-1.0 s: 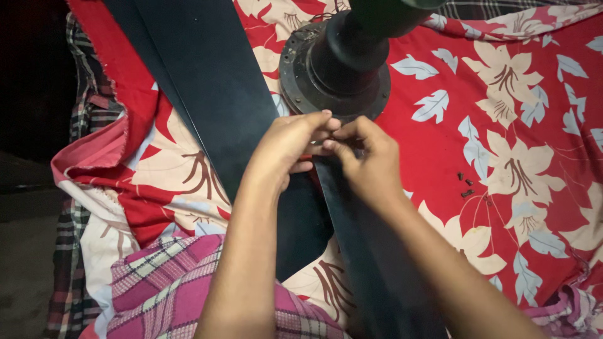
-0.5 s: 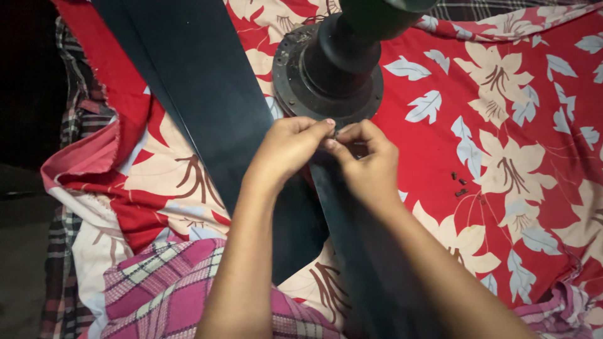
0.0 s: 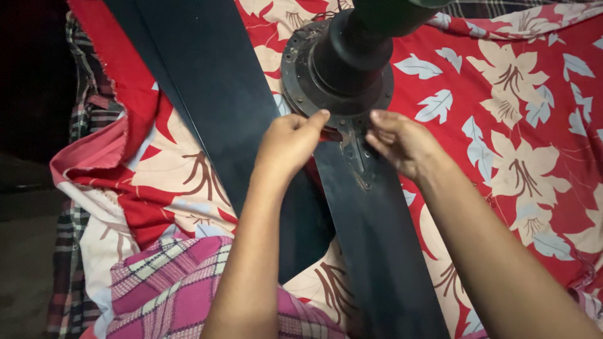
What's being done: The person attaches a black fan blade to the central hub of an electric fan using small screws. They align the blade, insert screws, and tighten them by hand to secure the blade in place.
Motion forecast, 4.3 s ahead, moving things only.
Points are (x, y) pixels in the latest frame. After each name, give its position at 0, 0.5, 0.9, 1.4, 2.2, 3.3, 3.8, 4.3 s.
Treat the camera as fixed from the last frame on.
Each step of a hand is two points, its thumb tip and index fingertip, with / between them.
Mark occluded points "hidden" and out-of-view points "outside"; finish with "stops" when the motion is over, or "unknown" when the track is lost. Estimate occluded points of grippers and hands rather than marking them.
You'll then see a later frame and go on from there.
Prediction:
left hand: (324, 110)/(315, 137) (320, 107)/(307, 142) (321, 108)/(301, 126) (322, 112)/(299, 124) (320, 114)/(297, 125) (316, 111)/(277, 110) (315, 114)/(272, 106) (315, 115)/(279, 110)
right hand: (370, 111)/(372, 114) (374, 124)/(366, 121) (370, 118)/(366, 119) (367, 117)/(365, 117) (364, 118)/(365, 122) (366, 114)/(363, 106) (370, 118)/(366, 116) (360, 113)/(367, 120)

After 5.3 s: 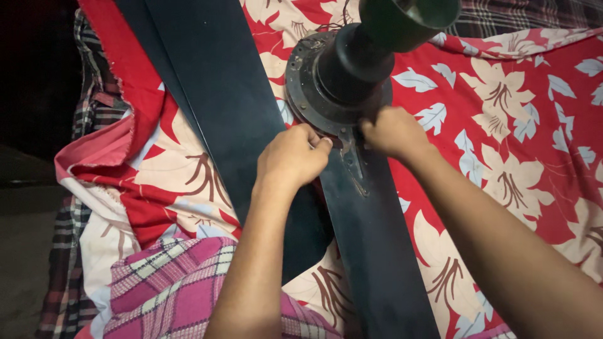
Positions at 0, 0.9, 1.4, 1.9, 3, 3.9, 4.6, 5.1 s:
left hand: (330, 141)/(316, 146) (329, 133)/(316, 144) (328, 133)/(315, 144) (327, 124)/(317, 141) (328, 137)/(315, 145) (329, 150)/(312, 143) stops
right hand: (367, 124)/(377, 136) (363, 132)/(370, 130) (365, 129)/(378, 143) (359, 133)/(372, 130) (373, 141)/(372, 133) (367, 137)/(362, 124) (371, 135)/(365, 126) (364, 133)/(362, 130)

